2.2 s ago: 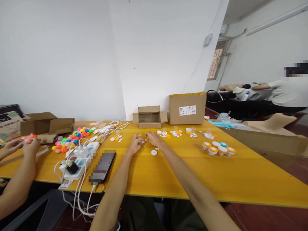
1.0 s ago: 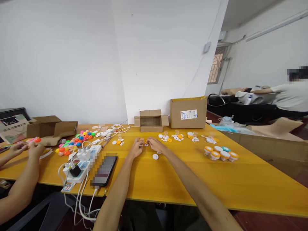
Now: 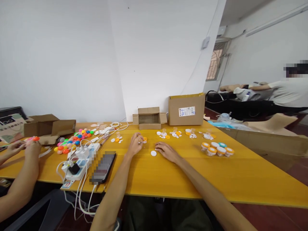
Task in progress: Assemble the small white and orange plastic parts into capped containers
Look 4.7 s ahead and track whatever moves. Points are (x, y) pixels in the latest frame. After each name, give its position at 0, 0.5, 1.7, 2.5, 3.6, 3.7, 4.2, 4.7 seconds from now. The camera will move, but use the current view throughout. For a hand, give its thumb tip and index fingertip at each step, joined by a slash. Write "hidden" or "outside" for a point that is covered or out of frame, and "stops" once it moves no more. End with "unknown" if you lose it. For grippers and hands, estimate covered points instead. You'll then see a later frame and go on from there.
left hand: (140, 143)/(143, 141) (147, 147)/(149, 145) (154, 155)/(155, 153) (155, 155)/(155, 154) (156, 158)/(157, 151) (155, 157)/(157, 152) (154, 156)/(156, 153) (155, 156)/(155, 154)

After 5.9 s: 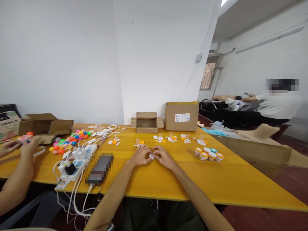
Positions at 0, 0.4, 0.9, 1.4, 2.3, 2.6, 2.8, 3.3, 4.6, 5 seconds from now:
white round plastic insert: hidden hidden hidden hidden hidden (137, 145) hidden hidden (152, 154) (152, 154)
left hand: (152, 159)/(151, 157) (152, 159)/(152, 157) (152, 158)/(152, 157) (153, 158)/(152, 156) (152, 158)/(152, 157) (152, 159)/(153, 155) (147, 153)/(148, 149) (141, 150)/(142, 153) (150, 151)/(151, 154) (151, 152)/(152, 155)

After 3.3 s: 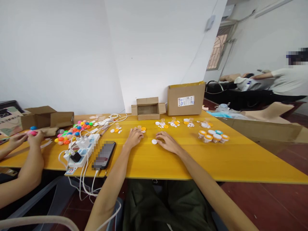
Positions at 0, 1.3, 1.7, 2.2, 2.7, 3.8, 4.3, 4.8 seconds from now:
left hand: (142, 137)/(144, 139) (152, 137)/(153, 140) (152, 138)/(154, 141) (154, 140)/(155, 142) stops

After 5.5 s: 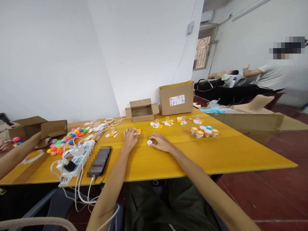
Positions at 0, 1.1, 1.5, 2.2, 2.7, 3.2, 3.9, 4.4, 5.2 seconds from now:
orange round plastic cap: (139, 130) hidden hidden (146, 133) (148, 137) (149, 138) stops
left hand: (135, 135)/(138, 133) (140, 136)/(142, 132) (140, 136)/(143, 135) (145, 131)/(146, 134) (149, 135)/(148, 140) (151, 137)/(148, 142) (151, 137)/(148, 141) (152, 137)/(148, 142) (152, 139)/(150, 143)

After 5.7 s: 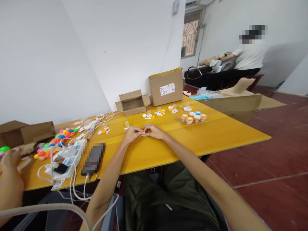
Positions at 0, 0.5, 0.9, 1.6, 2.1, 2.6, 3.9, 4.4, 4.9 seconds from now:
left hand: (146, 132)/(143, 135) (146, 133)/(144, 135) (146, 134)/(143, 134) (146, 135)/(143, 133) (147, 136)/(143, 132) (146, 136)/(143, 131) stops

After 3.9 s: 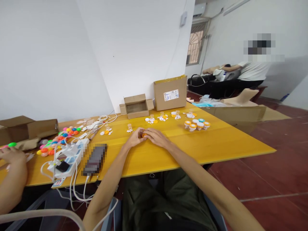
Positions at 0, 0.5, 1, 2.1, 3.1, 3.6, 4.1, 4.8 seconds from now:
right hand: (144, 136)/(140, 135) (144, 137)/(140, 137) (143, 137)/(141, 136) (143, 137)/(142, 137) (145, 129)/(144, 132) (144, 132)/(145, 132) (143, 136)/(143, 132) (143, 136)/(143, 133)

